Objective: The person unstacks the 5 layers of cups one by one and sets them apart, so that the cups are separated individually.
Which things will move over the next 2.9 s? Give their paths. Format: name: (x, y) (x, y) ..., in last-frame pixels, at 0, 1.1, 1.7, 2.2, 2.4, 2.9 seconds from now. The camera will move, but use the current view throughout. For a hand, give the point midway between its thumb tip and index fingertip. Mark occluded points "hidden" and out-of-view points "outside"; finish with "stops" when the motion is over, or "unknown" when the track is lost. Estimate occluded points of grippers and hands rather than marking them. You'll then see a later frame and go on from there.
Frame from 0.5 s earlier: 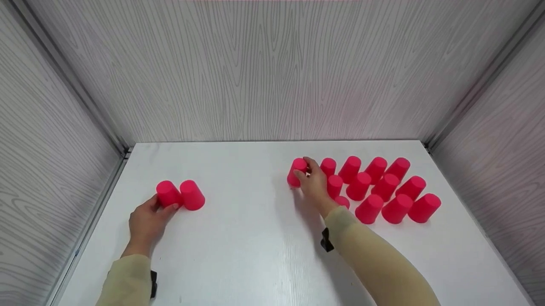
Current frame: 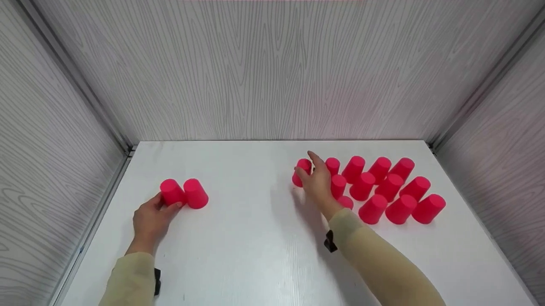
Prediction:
red plastic cup: (196, 193) (194, 193) (225, 190) (278, 192) (292, 201) (302, 209)
right hand: (297, 156) (187, 181) (221, 177) (275, 180) (290, 189) (300, 199)

